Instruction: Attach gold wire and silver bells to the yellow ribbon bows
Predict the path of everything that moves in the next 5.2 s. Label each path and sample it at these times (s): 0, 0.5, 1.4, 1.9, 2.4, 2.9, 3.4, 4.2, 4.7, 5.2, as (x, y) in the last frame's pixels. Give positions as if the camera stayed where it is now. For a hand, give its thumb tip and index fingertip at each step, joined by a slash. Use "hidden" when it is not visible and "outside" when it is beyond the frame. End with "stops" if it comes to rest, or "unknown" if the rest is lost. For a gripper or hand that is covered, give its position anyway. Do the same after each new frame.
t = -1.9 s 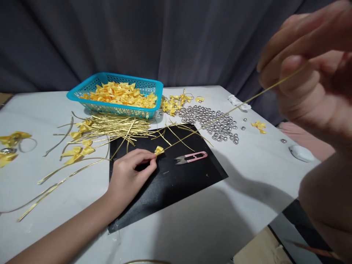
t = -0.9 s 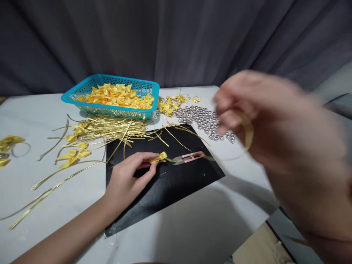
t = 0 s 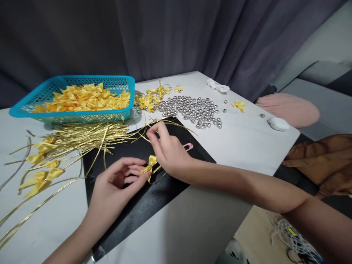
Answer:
yellow ribbon bow with gold wire: (151, 164) (146, 162) (146, 162) (142, 162) (143, 161) (141, 167) (144, 166) (129, 155) (133, 154) (135, 158)
needle with yellow thread: (158, 176) (176, 139) (160, 160) (150, 173) (150, 171) (149, 171) (151, 170) (181, 141) (177, 152) (142, 167)
left hand: (150, 174)/(146, 166) (148, 169)/(143, 166) (145, 168)/(140, 168) (143, 168)/(138, 161) (142, 169)/(138, 163) (146, 173)/(139, 166) (145, 174)/(137, 166) (132, 157)/(125, 156) (134, 158)/(128, 154) (132, 159)/(126, 157)
right hand: (148, 135)/(149, 136) (206, 80)/(204, 87) (168, 114)/(171, 123) (148, 158)/(147, 159) (149, 156)/(149, 160) (142, 164)/(151, 164) (146, 159)/(151, 163) (230, 82)/(218, 59) (217, 79)/(202, 80) (138, 161)/(139, 164)

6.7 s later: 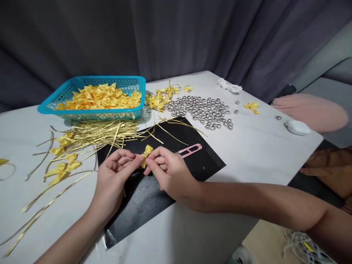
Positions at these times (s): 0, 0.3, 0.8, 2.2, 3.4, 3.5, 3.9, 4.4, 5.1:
yellow ribbon bow with gold wire: (146, 154) (147, 154) (146, 155) (141, 153) (145, 154) (146, 155) (150, 159) stops
needle with yellow thread: hidden hidden (150, 163) (181, 149) (153, 157) (152, 159) (155, 155) (156, 159) (157, 164)
left hand: (145, 156)/(134, 158) (145, 157)/(133, 159) (141, 155)/(131, 156) (138, 153)/(128, 158) (141, 155)/(128, 164) (142, 156)/(129, 163) (145, 161)/(133, 168) (150, 164)/(138, 168) (154, 164)/(147, 163)
right hand: (145, 160)/(148, 164) (145, 162)/(147, 163) (147, 160)/(149, 163) (215, 100)/(214, 105) (156, 151)/(159, 156) (154, 154)/(157, 157) stops

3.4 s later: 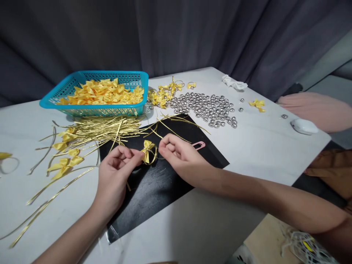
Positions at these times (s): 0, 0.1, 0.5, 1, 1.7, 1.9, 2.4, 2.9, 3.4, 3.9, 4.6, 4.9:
yellow ribbon bow with gold wire: (147, 150) (149, 152) (153, 156) (155, 155) (154, 155) (153, 154) (150, 155) (150, 152) (154, 152) stops
needle with yellow thread: (156, 154) (155, 155) (157, 152) (159, 156) (160, 161) (161, 163) (161, 163) (160, 158) hidden hidden hidden hidden
left hand: (144, 152)/(130, 160) (145, 152)/(132, 160) (148, 158)/(136, 164) (153, 161)/(140, 165) (156, 161)/(150, 159) (152, 158)/(147, 156) (146, 154)/(143, 158) (148, 155)/(144, 150) (152, 159)/(147, 155) (153, 159)/(150, 155) stops
right hand: (158, 148)/(162, 153) (156, 150)/(160, 154) (155, 146)/(158, 152) (155, 149)/(158, 154) (155, 149)/(158, 152) (159, 148)/(161, 151) (161, 147)/(162, 150) (163, 147)/(164, 151) (155, 160)/(160, 163) (157, 158)/(163, 163) (158, 162)/(161, 166) (157, 163)/(161, 166)

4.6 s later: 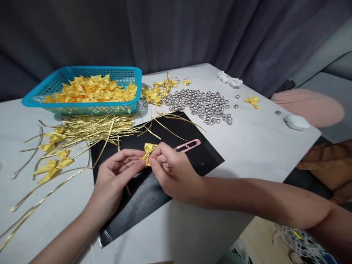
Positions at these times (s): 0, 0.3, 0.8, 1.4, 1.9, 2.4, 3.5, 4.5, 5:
yellow ribbon bow with gold wire: (148, 153) (148, 153) (145, 154) (139, 152) (141, 160) (150, 165) (144, 157) (148, 163) (144, 160)
needle with yellow thread: hidden hidden hidden (155, 154) (149, 170) (158, 168) (151, 168) (158, 162) (156, 167)
left hand: (147, 159)/(143, 155) (147, 158)/(144, 155) (143, 154)/(139, 155) (136, 148)/(134, 152) (144, 156)/(134, 149) (150, 164)/(130, 150) (140, 152)/(120, 160) (147, 166)/(124, 163) (144, 161)/(120, 163)
right hand: (151, 161)/(155, 165) (151, 163)/(154, 166) (151, 157)/(153, 161) (162, 151)/(162, 156) (142, 162)/(143, 167) (130, 152)/(132, 155) (166, 172)/(164, 177) (142, 141)/(143, 144) (156, 155)/(152, 158)

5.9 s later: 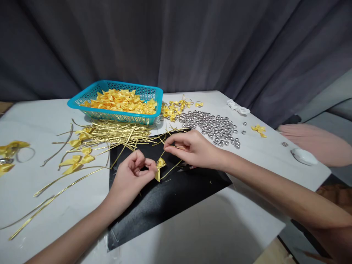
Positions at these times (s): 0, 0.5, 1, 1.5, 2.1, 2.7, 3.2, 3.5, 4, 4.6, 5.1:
yellow ribbon bow with gold wire: (159, 169) (158, 165) (157, 163) (157, 158) (160, 158) (159, 158) (160, 157) (157, 159) (157, 165) (157, 166) (157, 162)
needle with yellow thread: (171, 169) (166, 182) (169, 184) (164, 184) (168, 183) (167, 182) (166, 183) (164, 178) (166, 178) (166, 177) (166, 175)
left hand: (159, 169)/(138, 167) (157, 165)/(135, 168) (157, 164)/(135, 168) (156, 161)/(135, 167) (160, 161)/(158, 158) (159, 162)/(157, 162) (158, 161)/(146, 159) (158, 160)/(135, 166) (159, 161)/(134, 167) (157, 162)/(133, 167) (158, 164)/(136, 168)
right hand: (166, 149)/(166, 153) (164, 184)/(161, 187) (160, 155)/(166, 174) (152, 168)/(157, 172) (159, 164)/(161, 173) (158, 165)/(161, 174) (157, 165)/(160, 174) (158, 164)/(160, 158) (157, 159)/(156, 160) (153, 160)/(155, 160) (149, 154)/(150, 156)

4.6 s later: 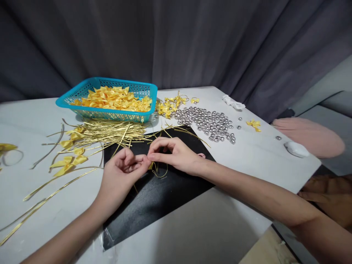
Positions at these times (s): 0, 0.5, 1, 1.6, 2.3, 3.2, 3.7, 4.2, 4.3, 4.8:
yellow ribbon bow with gold wire: (151, 164) (151, 160) (151, 160) (152, 156) (152, 158) (152, 160) (151, 160) (158, 169) (159, 168) (159, 165)
needle with yellow thread: (160, 175) (160, 172) (161, 170) (157, 168) (147, 148) (148, 115) (171, 104) (186, 106) (189, 124) (192, 119)
left hand: (151, 160)/(127, 166) (152, 162)/(130, 167) (151, 161)/(129, 167) (148, 161)/(127, 168) (150, 163)/(130, 167) (151, 166)/(130, 169) (151, 165)/(129, 169) (155, 171)/(135, 173) (156, 172)/(139, 173) (156, 166)/(141, 168)
right hand: (147, 158)/(149, 159) (143, 153)/(144, 154) (143, 152)/(145, 156) (141, 159)/(144, 159) (137, 126)/(141, 130) (168, 46)/(152, 34) unknown

